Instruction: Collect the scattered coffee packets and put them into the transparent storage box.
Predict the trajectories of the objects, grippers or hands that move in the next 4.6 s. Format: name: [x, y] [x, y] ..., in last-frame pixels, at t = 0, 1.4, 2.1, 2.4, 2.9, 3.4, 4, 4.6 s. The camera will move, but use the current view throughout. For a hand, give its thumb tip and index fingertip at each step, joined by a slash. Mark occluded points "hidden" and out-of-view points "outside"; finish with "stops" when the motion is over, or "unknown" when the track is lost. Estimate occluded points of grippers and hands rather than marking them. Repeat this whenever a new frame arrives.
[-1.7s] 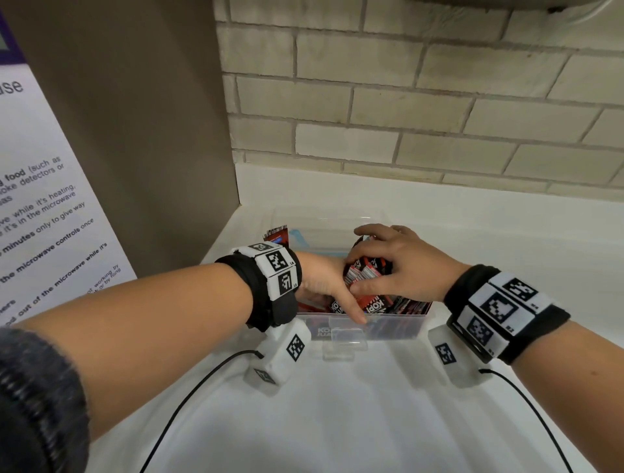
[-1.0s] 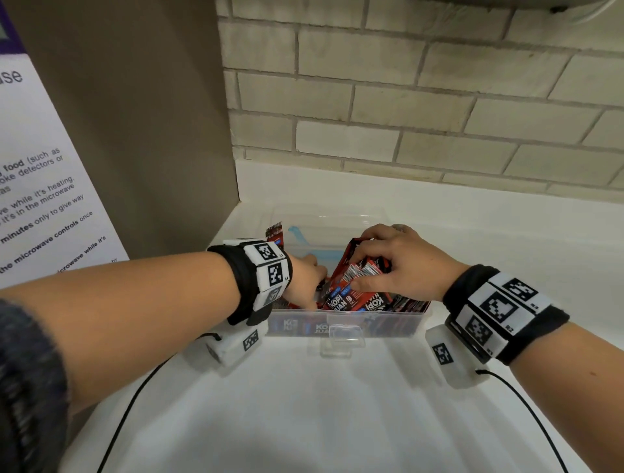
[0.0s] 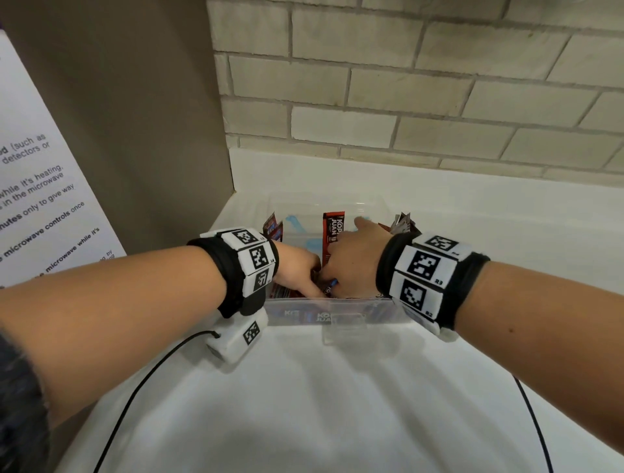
large bunch of red and black coffee packets: [361, 268] [371, 274] [377, 275] [378, 274] [381, 276] [383, 277] [384, 275] [381, 269]
left hand: [328, 302]/[320, 275] [339, 313]/[324, 306] [320, 320]/[322, 302] [352, 300]/[321, 307] [337, 330]/[334, 324] [301, 301]/[313, 297] [317, 310]/[331, 299] [346, 282]/[352, 272]
right hand: [326, 286]/[330, 282] [351, 304]/[339, 280] [366, 296]/[365, 277] [358, 300]/[360, 277] [358, 304]/[363, 276] [360, 298]/[369, 278] [357, 304]/[359, 282] [348, 301]/[352, 268]

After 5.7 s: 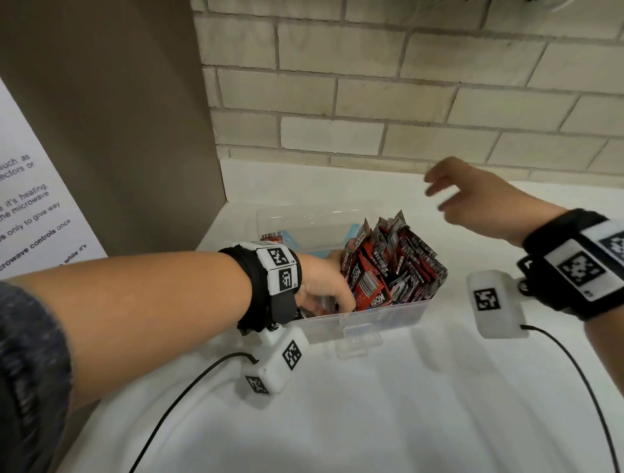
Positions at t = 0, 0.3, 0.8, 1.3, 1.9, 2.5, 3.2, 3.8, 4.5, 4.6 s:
transparent storage box: [339, 296] [340, 295] [324, 298] stops
large bunch of red and black coffee packets: [392, 267] [389, 266] [370, 272] [366, 279] [366, 277] [363, 288] [352, 289] stops
red and black coffee packet: [272, 241] [272, 241] [272, 241] [272, 241] [272, 241] [272, 241] [272, 241] [247, 270] [281, 277] [284, 280]
red and black coffee packet: hidden hidden hidden hidden hidden hidden [290, 291] [263, 220] [314, 229] [316, 231]
left hand: [344, 323]/[367, 301] [346, 320]/[366, 288] [329, 325]/[336, 272] [321, 315]/[331, 270] [320, 305]/[335, 247] [317, 291]/[317, 278] [275, 297]/[263, 294] [264, 234]/[251, 226] [290, 247]/[308, 230] [294, 255]/[307, 236]
right hand: [446, 213]/[421, 181] [420, 319]/[401, 242] [371, 211]/[388, 189] [322, 244]/[343, 215] [340, 246]/[357, 223] [313, 262]/[297, 248] [319, 269]/[330, 275] [324, 269]/[333, 274] [320, 276]/[318, 276] [321, 268]/[316, 273]

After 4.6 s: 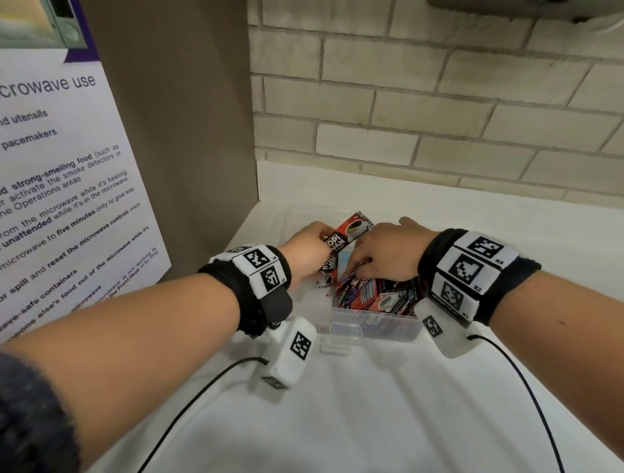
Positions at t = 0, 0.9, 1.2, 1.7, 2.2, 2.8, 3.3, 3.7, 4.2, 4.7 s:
large bunch of red and black coffee packets: [377, 291] [394, 276] [393, 270] [392, 274] [393, 274] [399, 279] [394, 279] [395, 282] [394, 287] [404, 292]
left hand: [324, 254]/[337, 237] [353, 323]/[362, 310] [357, 317]/[387, 285] [351, 314]/[359, 243] [350, 312]/[359, 242] [351, 310]/[366, 240] [353, 321]/[358, 264] [357, 318]/[358, 268] [352, 307]/[366, 280] [351, 315]/[368, 289]
right hand: [350, 268]/[343, 273] [434, 339]/[421, 258] [390, 306]/[396, 245] [396, 315]/[408, 239] [402, 322]/[409, 229] [389, 272]/[404, 190] [356, 293]/[346, 241] [371, 265]/[372, 217] [356, 319]/[354, 227] [370, 320]/[359, 258]

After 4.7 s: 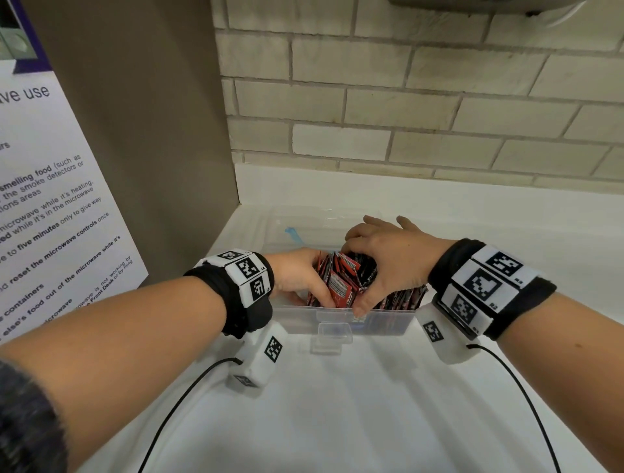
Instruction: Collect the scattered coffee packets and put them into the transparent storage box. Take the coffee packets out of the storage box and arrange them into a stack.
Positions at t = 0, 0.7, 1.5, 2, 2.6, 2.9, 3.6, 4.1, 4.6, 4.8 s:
large bunch of red and black coffee packets: [381, 284] [382, 284] [375, 278] [368, 266] stops
small stack of red and black coffee packets: [336, 279] [329, 280] [304, 256] [271, 216] [235, 270] [229, 275] [238, 288] [258, 275] [263, 268] [265, 269]
left hand: [333, 311]/[348, 284] [324, 309]/[339, 284] [307, 275]/[319, 252] [287, 219]/[297, 211] [265, 240]/[272, 253] [248, 239]/[251, 252] [249, 243]/[228, 228] [270, 234]/[254, 207] [269, 230]/[263, 211] [266, 234]/[254, 203]
right hand: [350, 314]/[338, 254] [345, 316]/[332, 265] [332, 286]/[323, 226] [275, 276]/[285, 201] [245, 319]/[243, 249] [249, 327]/[237, 261] [257, 341]/[252, 301] [268, 318]/[263, 265] [270, 299]/[263, 260] [283, 276]/[269, 256]

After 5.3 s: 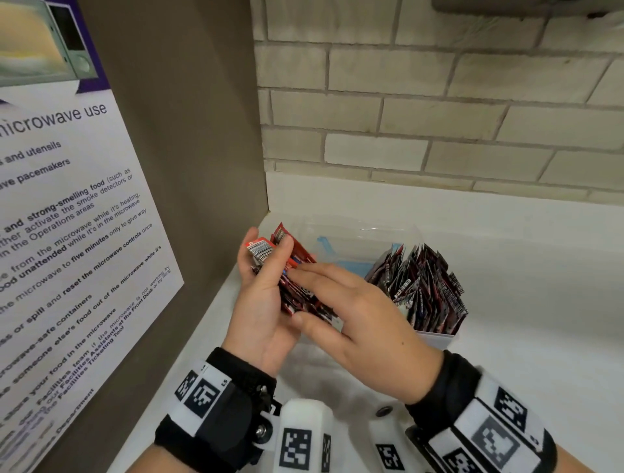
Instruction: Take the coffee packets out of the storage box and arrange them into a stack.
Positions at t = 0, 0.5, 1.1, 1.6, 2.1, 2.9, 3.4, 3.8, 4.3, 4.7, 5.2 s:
small stack of red and black coffee packets: [292, 278] [286, 289] [315, 297] [319, 290] [314, 276] [289, 277] [296, 285] [291, 283] [280, 279] [290, 290] [268, 294]
red and black coffee packet: [297, 253] [319, 222] hidden hidden hidden hidden hidden hidden hidden hidden hidden
red and black coffee packet: hidden hidden hidden hidden hidden hidden [310, 266] [327, 283] [340, 245] [352, 260] [318, 255]
left hand: [286, 240]/[264, 220] [271, 236]/[269, 228] [320, 254]/[317, 223] [315, 260]/[329, 232] [314, 251]/[337, 245] [296, 248]/[329, 242] [307, 255]/[335, 257] [291, 246]/[315, 240] [299, 253]/[302, 248] [333, 291]/[327, 263] [306, 288]/[293, 262]
right hand: [296, 310]/[284, 269] [346, 245]/[344, 217] [301, 374]/[297, 249] [308, 354]/[307, 229] [307, 322]/[300, 257] [318, 288]/[299, 244] [322, 286]/[299, 260] [334, 317]/[306, 266] [376, 226]/[366, 229] [367, 226]/[359, 214] [338, 219]/[332, 214]

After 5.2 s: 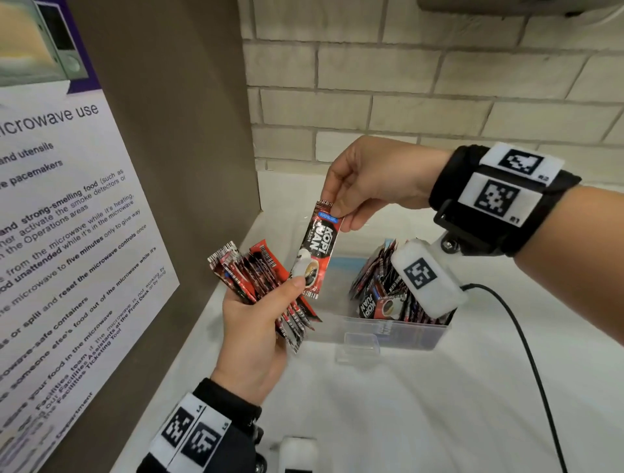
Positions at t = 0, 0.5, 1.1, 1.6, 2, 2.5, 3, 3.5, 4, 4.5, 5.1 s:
small stack of red and black coffee packets: [265, 292] [250, 288] [228, 296] [229, 289] [234, 294] [245, 291] [272, 290] [284, 290] [252, 279] [257, 268] [275, 288]
red and black coffee packet: [317, 250] [293, 238] [302, 232] [298, 253] [295, 255] [300, 250] [300, 250] [300, 250] [300, 250] [300, 250] hidden
red and black coffee packet: hidden hidden hidden [246, 272] [253, 279] [271, 278] [311, 279] [323, 250] [314, 246] [346, 302] [317, 233]
left hand: [304, 284]/[289, 260] [282, 270]/[266, 260] [254, 267]/[238, 269] [245, 267]/[238, 248] [252, 272]/[265, 264] [274, 284]/[289, 268] [317, 311]/[325, 276] [328, 314]/[336, 286] [292, 289]/[287, 258] [294, 279]/[288, 258] [319, 329]/[312, 270]
right hand: [333, 216]/[326, 211] [315, 208]/[310, 200] [315, 205]/[309, 203] [311, 228]/[310, 228] [308, 232]/[310, 232] [283, 206]/[294, 194] [303, 234]/[305, 235] [320, 205]/[323, 211] [335, 218]/[331, 215] [331, 306]/[327, 299] [318, 223]/[321, 215]

